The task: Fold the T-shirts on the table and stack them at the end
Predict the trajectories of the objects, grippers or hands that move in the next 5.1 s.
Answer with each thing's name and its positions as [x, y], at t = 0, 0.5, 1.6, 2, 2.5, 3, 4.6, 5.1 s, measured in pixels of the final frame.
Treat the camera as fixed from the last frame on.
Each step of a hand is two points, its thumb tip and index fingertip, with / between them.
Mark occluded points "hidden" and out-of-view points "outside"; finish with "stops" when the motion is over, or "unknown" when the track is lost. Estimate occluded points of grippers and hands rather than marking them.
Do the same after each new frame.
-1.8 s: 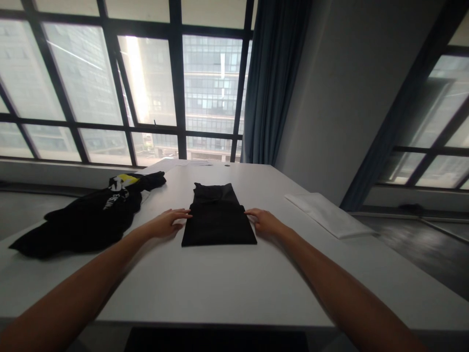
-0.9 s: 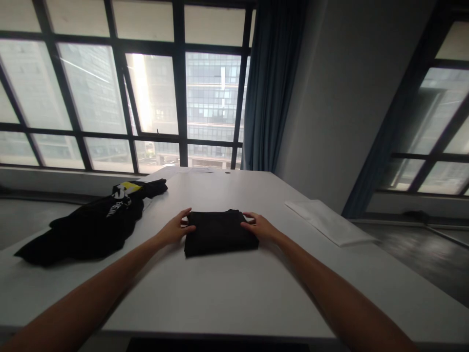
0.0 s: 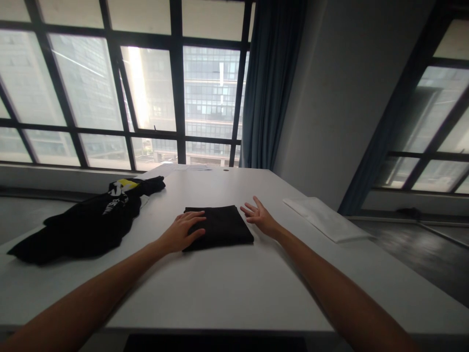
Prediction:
plain black T-shirt: [218, 227] [212, 227] [274, 188] [284, 189] [297, 197] stops
black T-shirt with yellow and white print: [117, 197] [117, 197] [117, 197] [117, 197] [117, 197] [115, 196] hidden [253, 215]
left hand: [204, 230]/[206, 220] [199, 236]/[204, 224] [192, 233]/[196, 220] [192, 233]/[196, 220] [194, 230]/[195, 221] [137, 197]/[128, 197] unknown
right hand: [244, 219]/[255, 194] [228, 237]/[223, 225] [270, 190]/[272, 191] [285, 195]/[284, 194] [290, 199]/[291, 198] [240, 218]/[240, 215] [248, 225]/[245, 214] [265, 204]/[261, 203]

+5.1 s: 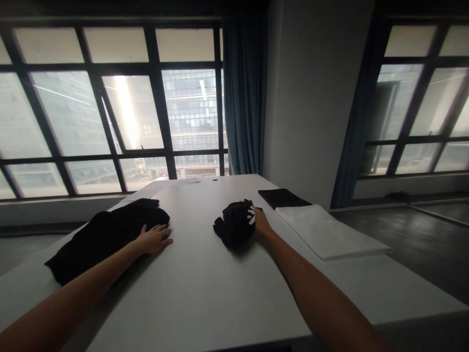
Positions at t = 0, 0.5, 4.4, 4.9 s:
black T-shirt with yellow and white print: [236, 224] [232, 226] [208, 235] [211, 239]
left hand: [169, 215]/[170, 205] [185, 245]/[186, 227] [147, 240]/[154, 240] [150, 239]/[151, 238]
right hand: [243, 211]/[241, 211] [238, 217]/[236, 221] [256, 214]/[257, 215] [250, 234]/[246, 232]

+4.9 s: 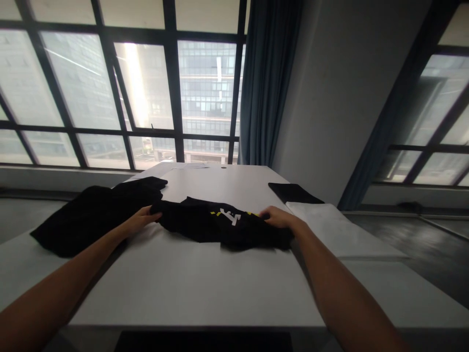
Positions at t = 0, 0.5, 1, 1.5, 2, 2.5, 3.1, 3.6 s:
black T-shirt with yellow and white print: [222, 224] [211, 223] [215, 220] [215, 224] [213, 234] [212, 227] [214, 210] [218, 211]
left hand: [163, 216]/[163, 215] [155, 180]/[153, 180] [172, 229]/[171, 215] [163, 240]/[168, 218] [175, 232]/[177, 217] [176, 220]/[178, 212] [174, 224]/[176, 215] [165, 236]/[168, 228]
right hand: [262, 224]/[257, 222] [278, 190]/[277, 191] [254, 224]/[255, 214] [256, 223]/[262, 224] [260, 192]/[262, 183] [233, 201]/[242, 196] [258, 211]/[258, 210] [272, 249]/[277, 245]

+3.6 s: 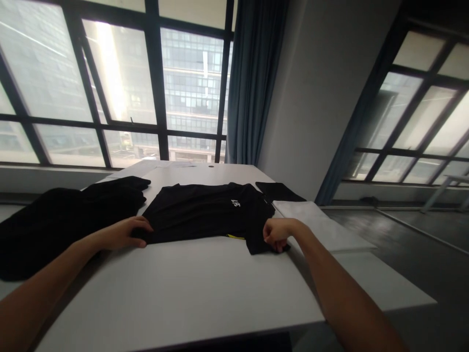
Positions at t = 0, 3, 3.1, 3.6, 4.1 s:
black T-shirt with yellow and white print: [207, 213] [202, 228] stops
left hand: [148, 244]/[152, 234] [129, 233]/[135, 220] [133, 226]/[136, 216] [139, 230]/[138, 222] [149, 224]/[150, 216]
right hand: [262, 250]/[267, 245] [286, 242]/[278, 226] [275, 235]/[272, 220] [255, 218]/[252, 215] [252, 213]/[251, 208]

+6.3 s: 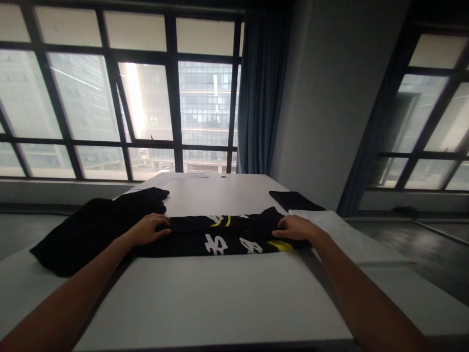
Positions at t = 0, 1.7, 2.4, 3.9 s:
black T-shirt with yellow and white print: [222, 236] [228, 230] [238, 234] [245, 243]
left hand: [171, 232]/[170, 228] [213, 257]/[215, 257] [211, 251]/[215, 255] [227, 264]/[228, 253]
right hand: [272, 235]/[277, 230] [259, 234]/[249, 234] [264, 250]/[259, 249] [271, 245]/[263, 241]

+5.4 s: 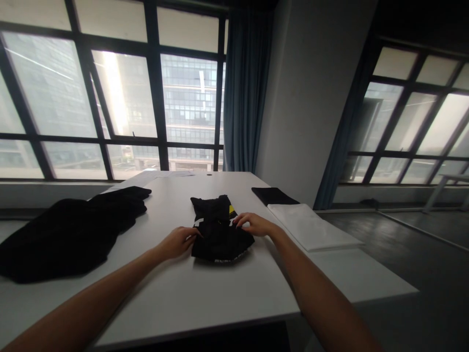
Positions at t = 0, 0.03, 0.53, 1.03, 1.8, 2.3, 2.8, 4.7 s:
black T-shirt with yellow and white print: [219, 234] [218, 233] [206, 235] [204, 234] [201, 232] [204, 234] [209, 229] [297, 216]
loose black garment: [66, 237] [66, 237] [66, 237] [66, 237] [66, 237] [66, 237] [66, 237] [105, 220]
left hand: [197, 238]/[203, 240] [196, 237]/[201, 240] [180, 220]/[177, 220] [203, 245]/[201, 230] [203, 238]/[197, 224] [199, 241]/[192, 226] [191, 233]/[186, 219] [165, 211]/[166, 212]
right hand: [240, 231]/[236, 232] [239, 231]/[236, 232] [221, 218]/[222, 212] [217, 224]/[216, 211] [205, 234]/[210, 223] [211, 222]/[221, 210] [214, 205]/[216, 205] [231, 217]/[232, 214]

